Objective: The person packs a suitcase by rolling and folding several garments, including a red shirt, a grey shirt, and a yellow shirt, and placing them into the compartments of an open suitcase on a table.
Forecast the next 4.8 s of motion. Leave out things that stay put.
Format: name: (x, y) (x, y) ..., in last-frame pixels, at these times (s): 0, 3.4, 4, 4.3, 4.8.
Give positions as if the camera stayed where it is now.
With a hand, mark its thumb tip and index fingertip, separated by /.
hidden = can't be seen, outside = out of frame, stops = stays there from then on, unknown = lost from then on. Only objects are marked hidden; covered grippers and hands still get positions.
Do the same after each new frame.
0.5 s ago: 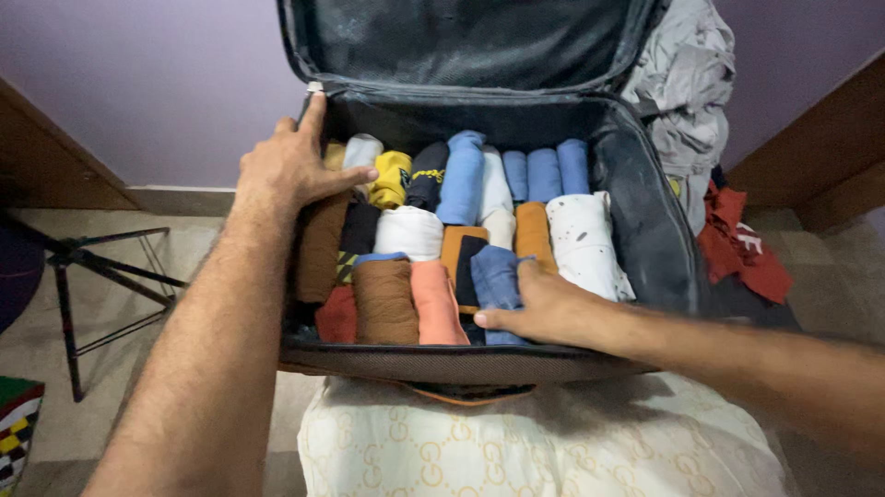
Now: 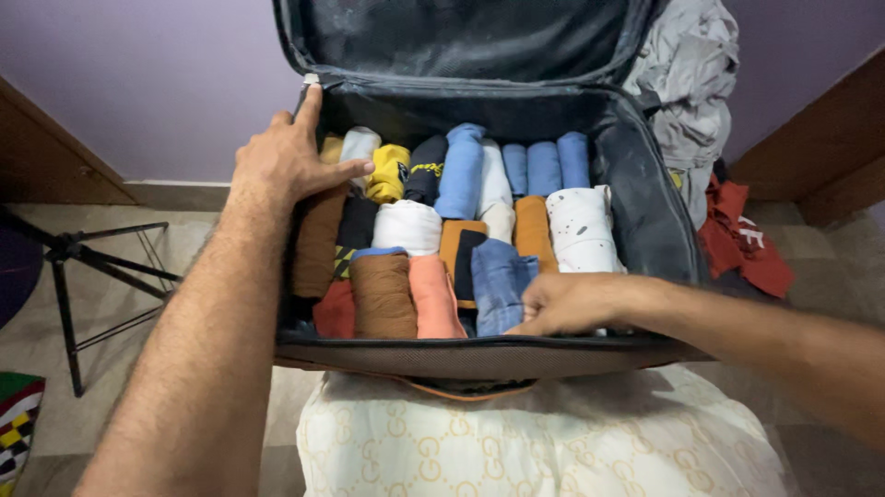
rolled blue denim garment: (502, 287) (520, 299) stops
right hand: (513, 340)/(547, 336) (604, 244)/(674, 169) (587, 231)/(603, 187) (583, 241)/(592, 191) (594, 234)/(618, 187)

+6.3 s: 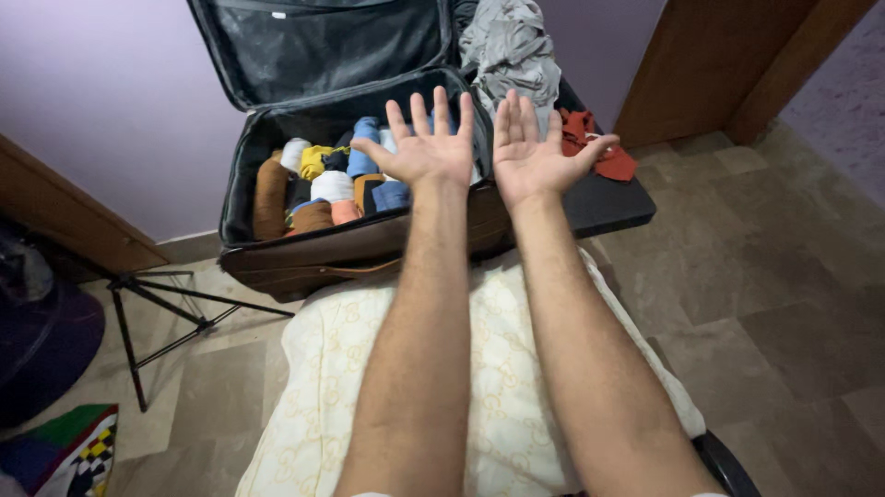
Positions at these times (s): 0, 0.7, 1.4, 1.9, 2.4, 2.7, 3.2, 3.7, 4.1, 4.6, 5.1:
red printed T-shirt: (595, 146) (595, 146) (595, 146) (595, 146) (595, 146) (598, 150) (613, 138) (648, 128) (615, 255) (628, 265) (614, 176)
left hand: (351, 145)/(389, 103) (514, 102)/(511, 82) (509, 117)/(504, 99) (510, 125)/(488, 114) (507, 129)/(502, 120) (515, 129)/(501, 120) (507, 127)/(498, 120) (582, 112)/(573, 65) (593, 143)/(641, 150) (629, 228)/(622, 210) (501, 165)/(483, 141)
right hand: (623, 141)/(557, 110) (568, 94)/(559, 84) (583, 129)/(554, 132) (509, 167)/(517, 108) (585, 122)/(586, 123) (573, 140)/(595, 134) (646, 113)/(636, 109) (733, 70)/(719, 50) (757, 118)/(771, 77) (665, 209)/(649, 161) (709, 105)/(725, 95)

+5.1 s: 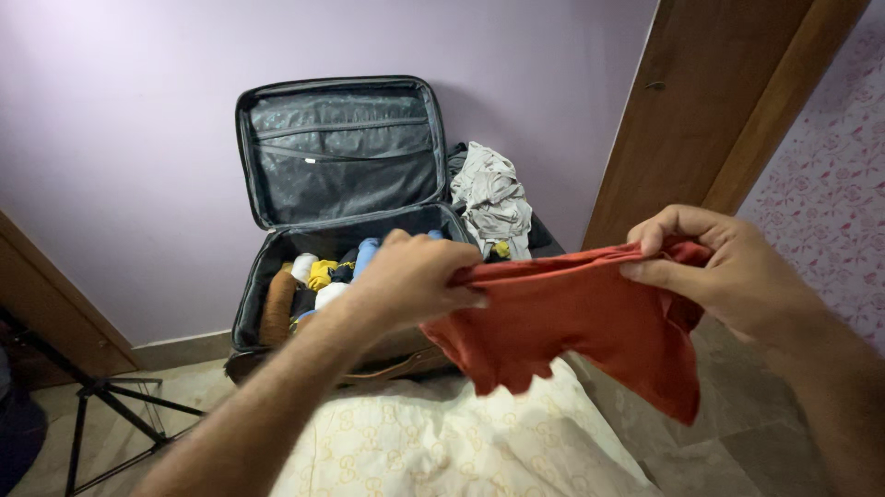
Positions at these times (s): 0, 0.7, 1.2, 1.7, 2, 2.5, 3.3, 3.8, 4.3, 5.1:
red printed T-shirt: (574, 318) (523, 301) (514, 293) (494, 306) (492, 260) (536, 256) (519, 329) (501, 296) (489, 370) (491, 377)
left hand: (488, 304)/(474, 284) (460, 261)/(447, 256) (438, 241)/(417, 240) (496, 169)/(518, 152) (445, 189)/(456, 140) (436, 229)/(405, 213) (427, 240)/(437, 244) (438, 247)/(429, 257) (406, 289)/(411, 292) (481, 309)/(487, 311)
right hand: (634, 270)/(644, 264) (643, 267)/(629, 237) (644, 277)/(630, 268) (539, 385)/(540, 291) (550, 309)/(540, 292) (604, 202)/(591, 204) (614, 244)/(603, 252) (572, 254)/(565, 259) (543, 290)/(536, 294) (497, 325)/(491, 320)

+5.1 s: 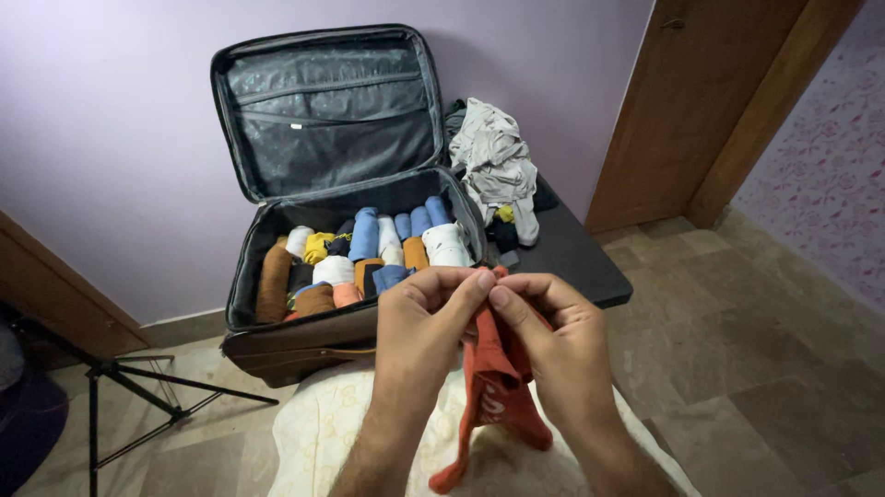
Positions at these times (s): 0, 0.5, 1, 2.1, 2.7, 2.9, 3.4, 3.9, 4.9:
red printed T-shirt: (495, 380) (507, 352) (506, 382) (456, 306) (497, 293) (550, 289) (610, 243) (580, 203) (567, 243)
left hand: (483, 275)/(489, 276) (487, 282)/(509, 275) (503, 314)/(517, 278) (481, 238)/(456, 222) (531, 193)/(518, 180) (596, 157)/(571, 141) (621, 181)/(603, 176) (559, 240)/(566, 222) (558, 277)/(561, 271)
right hand: (502, 292)/(495, 287) (507, 308)/(517, 268) (546, 330)/(522, 267) (508, 271)/(512, 254) (456, 315)/(531, 237) (557, 243)/(582, 209) (621, 184)/(617, 167) (595, 243)/(583, 224) (582, 286)/(579, 276)

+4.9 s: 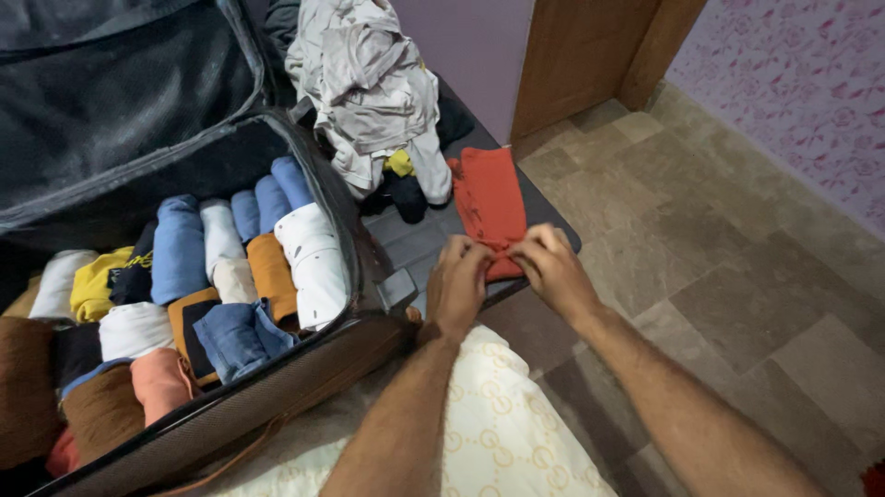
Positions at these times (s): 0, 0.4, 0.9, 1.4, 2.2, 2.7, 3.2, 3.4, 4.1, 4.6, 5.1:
red printed T-shirt: (491, 210) (489, 207) (486, 213) (481, 210) (477, 218) (488, 226) (483, 227) (490, 234) (488, 237) (470, 233) (470, 227)
left hand: (485, 263)/(488, 253) (497, 280)/(498, 251) (488, 262)/(483, 249) (481, 251)/(478, 243) (486, 259)/(481, 252) (489, 266)/(483, 241) (478, 251)/(474, 236) (479, 254)/(479, 235) (474, 242)/(471, 233) (469, 238)/(460, 220) (469, 226)/(458, 226)
right hand: (517, 263)/(512, 252) (511, 281)/(505, 251) (513, 259)/(510, 253) (496, 273)/(495, 248) (497, 275)/(493, 251) (504, 252)/(501, 244) (494, 265)/(490, 243) (496, 250)/(491, 244) (491, 258)/(492, 241) (483, 261)/(478, 228) (479, 243)/(486, 232)

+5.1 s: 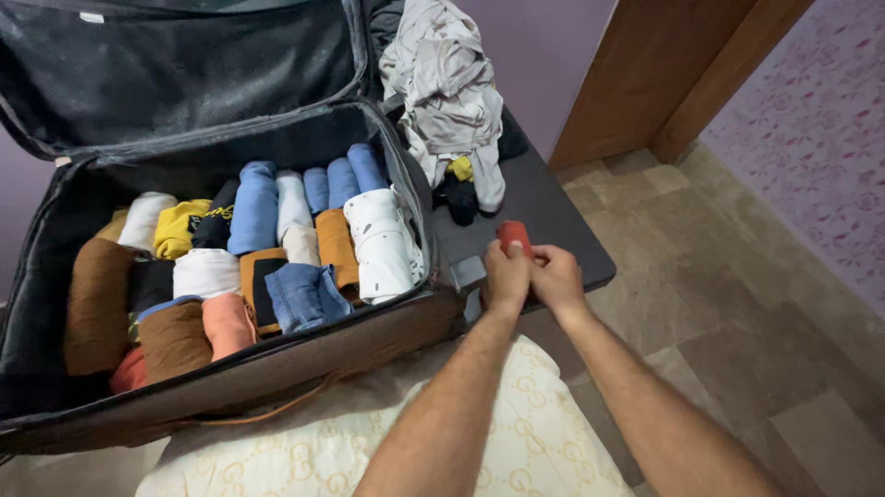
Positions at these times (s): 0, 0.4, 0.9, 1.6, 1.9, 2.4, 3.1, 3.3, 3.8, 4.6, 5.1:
red printed T-shirt: (514, 243) (553, 209) (439, 193) (337, 263) (338, 294) (370, 249) (348, 313) (348, 317) (355, 315) (341, 309) (339, 310)
left hand: (515, 242)/(502, 241) (561, 209)/(540, 202) (273, 143)/(264, 155) (101, 235)/(35, 190) (90, 241)/(29, 197) (93, 237)/(27, 193) (90, 240)/(25, 195) (92, 237)/(26, 192) (94, 238)/(28, 194) (99, 237)/(37, 190) (96, 233)/(38, 189)
right hand: (522, 259)/(529, 250) (553, 221)/(550, 220) (441, 169)/(448, 181) (309, 251)/(364, 250) (315, 298)/(365, 283) (354, 267)/(381, 248) (336, 330)/(361, 302) (334, 318)/(358, 295) (373, 333)/(382, 328) (334, 339)/(369, 342) (377, 153)/(381, 142)

